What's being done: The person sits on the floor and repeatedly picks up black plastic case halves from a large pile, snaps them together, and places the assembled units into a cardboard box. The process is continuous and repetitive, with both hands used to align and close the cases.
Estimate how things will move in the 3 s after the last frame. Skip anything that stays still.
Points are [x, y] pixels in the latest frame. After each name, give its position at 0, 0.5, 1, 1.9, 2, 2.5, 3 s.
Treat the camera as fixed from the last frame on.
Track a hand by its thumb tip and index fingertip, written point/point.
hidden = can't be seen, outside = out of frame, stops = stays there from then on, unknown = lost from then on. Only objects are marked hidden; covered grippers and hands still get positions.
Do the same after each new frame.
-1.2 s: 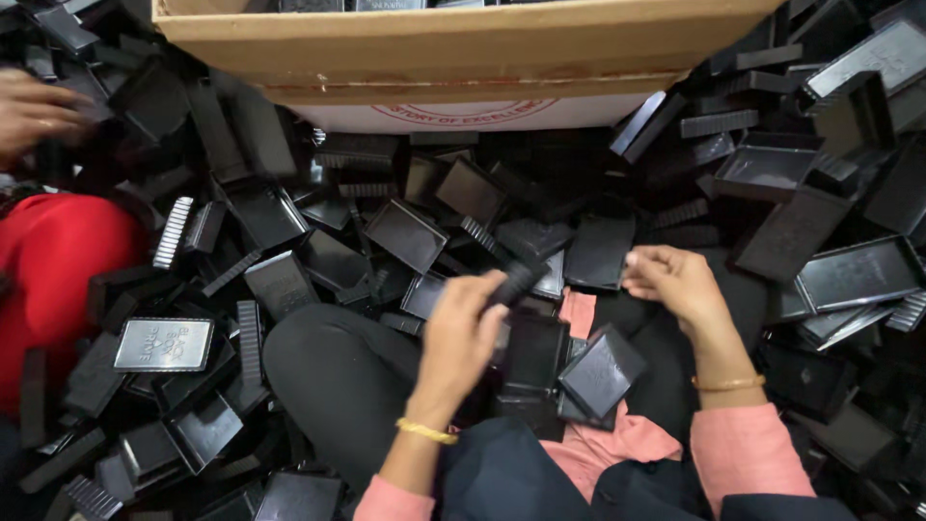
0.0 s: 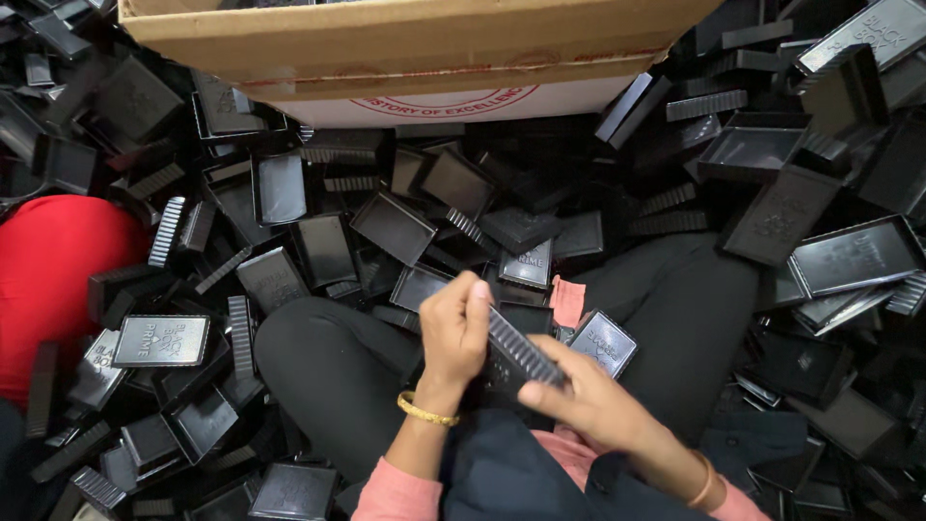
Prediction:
black plastic case half with ribbed edge: [515, 349] [519, 102] outside hidden hidden hidden hidden
black plastic case half: [503, 365] [517, 107] hidden hidden hidden hidden hidden
left hand: [482, 283]/[482, 305] [426, 265]/[435, 246] [545, 275]/[544, 217] [425, 313]/[460, 296] [432, 310]/[467, 287] [447, 309]/[480, 282] [443, 304]/[447, 323]
right hand: [518, 392]/[507, 348] [571, 142]/[567, 133] [609, 227]/[619, 193] [503, 385]/[509, 308] [502, 388]/[511, 314] [497, 389]/[499, 323] [510, 384]/[511, 347]

